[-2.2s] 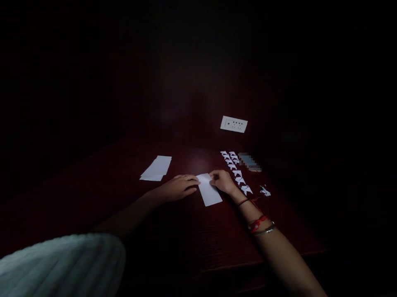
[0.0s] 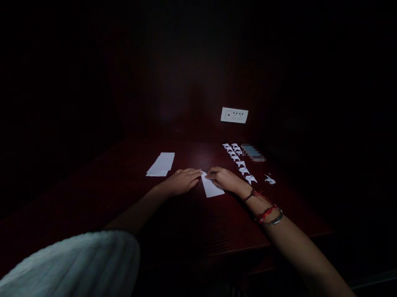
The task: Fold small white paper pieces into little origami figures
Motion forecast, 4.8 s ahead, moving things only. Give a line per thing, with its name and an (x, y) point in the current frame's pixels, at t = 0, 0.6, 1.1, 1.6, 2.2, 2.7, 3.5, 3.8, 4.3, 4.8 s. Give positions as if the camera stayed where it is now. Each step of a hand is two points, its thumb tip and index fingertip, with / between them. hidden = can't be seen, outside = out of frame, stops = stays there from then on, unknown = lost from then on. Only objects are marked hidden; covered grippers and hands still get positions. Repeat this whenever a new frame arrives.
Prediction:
white paper piece: (212, 186) (211, 188) (210, 186) (210, 187) (209, 187) (209, 186) (206, 187) (207, 186) (202, 176) (209, 184)
left hand: (199, 181)/(205, 174) (199, 180)/(203, 175) (198, 180)/(203, 174) (195, 177)/(201, 173) (193, 178)/(202, 173) (197, 177)/(201, 172) (196, 172)/(197, 172) (196, 170)/(197, 171) (188, 162)/(189, 162) (196, 167)/(198, 169)
right hand: (212, 180)/(205, 178) (210, 181)/(205, 179) (211, 177)/(206, 176) (209, 179)/(200, 175) (213, 183)/(209, 179) (220, 179)/(218, 180) (204, 175)/(203, 174) (204, 171)/(201, 173) (213, 170)/(214, 172) (207, 170)/(206, 171)

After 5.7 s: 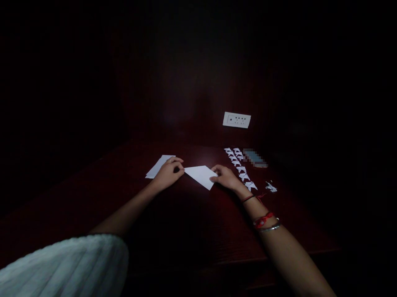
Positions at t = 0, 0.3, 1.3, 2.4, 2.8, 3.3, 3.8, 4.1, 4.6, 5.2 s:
white paper piece: (203, 176) (205, 177) (199, 185) stops
left hand: (184, 170)/(183, 173) (193, 184)/(184, 186) (193, 188)/(197, 185) (192, 188)/(202, 180) unknown
right hand: (212, 179)/(211, 174) (216, 174)/(213, 169) (208, 188)/(202, 184) (205, 188)/(201, 187) (207, 189)/(201, 189) (209, 180)/(202, 181) (206, 183)/(200, 181) (207, 183)/(203, 182) (208, 182)/(207, 182) (215, 178)/(217, 179)

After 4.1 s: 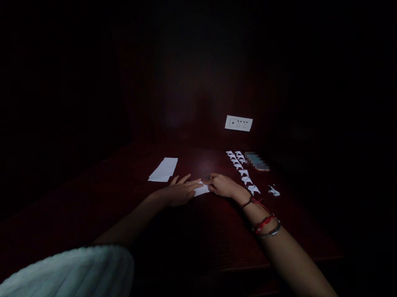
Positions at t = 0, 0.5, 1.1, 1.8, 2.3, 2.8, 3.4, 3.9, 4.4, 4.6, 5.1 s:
white paper piece: (201, 190) (201, 189) (203, 189) (200, 190) (199, 191) (197, 183) (198, 182) (206, 173) (209, 196) (204, 203) (204, 203)
left hand: (195, 193)/(204, 185) (195, 192)/(202, 185) (198, 192)/(202, 186) (200, 180)/(201, 181) (201, 180)/(202, 182) (195, 173)/(197, 176) (194, 173)/(194, 177) (198, 173)/(200, 173) (206, 198)/(205, 201) (200, 214)/(208, 200) (202, 206)/(205, 194)
right hand: (210, 187)/(206, 186) (212, 187)/(210, 186) (218, 182)/(220, 183) (209, 180)/(206, 181) (207, 181)/(204, 183) (216, 180)/(214, 181) (222, 172)/(220, 172) (217, 173)/(214, 174) (218, 185)/(214, 186) (213, 197)/(214, 191) (216, 201)/(215, 198)

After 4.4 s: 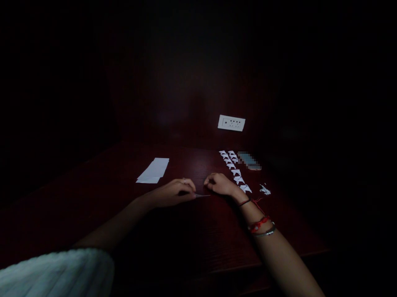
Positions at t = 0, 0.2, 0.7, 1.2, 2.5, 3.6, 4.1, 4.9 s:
white paper piece: (200, 196) (195, 203) (196, 203) (195, 202) (190, 201) (189, 199) (187, 201) (186, 200)
left hand: (196, 198)/(196, 201) (190, 215)/(199, 200) (193, 206)/(196, 195) (193, 205)/(201, 190) (192, 199)/(192, 193) (193, 195)/(195, 192) (190, 194)/(191, 193) (189, 193)/(195, 193)
right hand: (209, 184)/(205, 186) (205, 197)/(205, 191) (208, 201)/(206, 197) (210, 199)/(206, 196) (206, 199)/(202, 194) (203, 193)/(197, 193) (200, 193)/(195, 193) (199, 195)/(199, 195)

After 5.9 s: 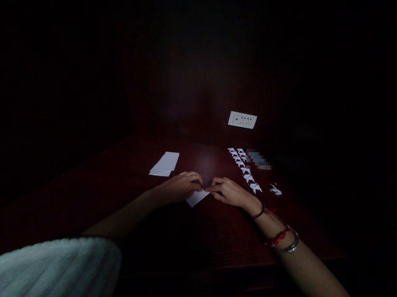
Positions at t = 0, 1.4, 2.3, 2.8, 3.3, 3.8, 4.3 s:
white paper piece: (196, 197) (196, 197) (198, 194) (198, 195) (199, 184) (201, 184) (196, 183)
left hand: (195, 190)/(205, 193) (193, 191)/(202, 192) (198, 191)/(200, 188) (199, 189)/(200, 188) (201, 179)/(202, 181) (200, 181)/(203, 183) (194, 179)/(196, 181)
right hand: (214, 194)/(204, 191) (217, 195)/(212, 196) (211, 190)/(211, 190) (211, 190)/(211, 191) (209, 182)/(207, 181) (210, 183)/(210, 185) (228, 176)/(225, 179)

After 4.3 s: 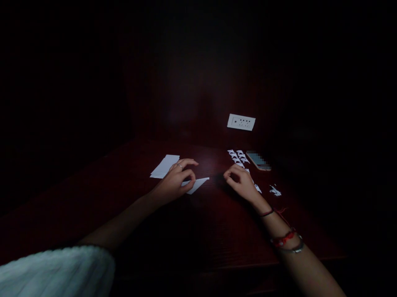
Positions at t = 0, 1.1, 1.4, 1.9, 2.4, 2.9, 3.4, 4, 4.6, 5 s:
white paper piece: (196, 184) (202, 186) (202, 187) (204, 189) (200, 182) (202, 184) (209, 191) (202, 186) stops
left hand: (195, 180)/(196, 182) (201, 182)/(202, 184) (200, 183)/(201, 184) (204, 185)/(206, 187) (196, 179)/(199, 181) (199, 179)/(200, 182) (207, 198)/(211, 195) (209, 198)/(213, 197) (209, 202)/(217, 199) unknown
right hand: (227, 177)/(225, 179) (213, 185)/(212, 186) (215, 185)/(213, 186) (211, 189)/(210, 188) (224, 179)/(220, 178) (217, 182)/(213, 178) (219, 188)/(216, 190) (219, 195)/(218, 196) stops

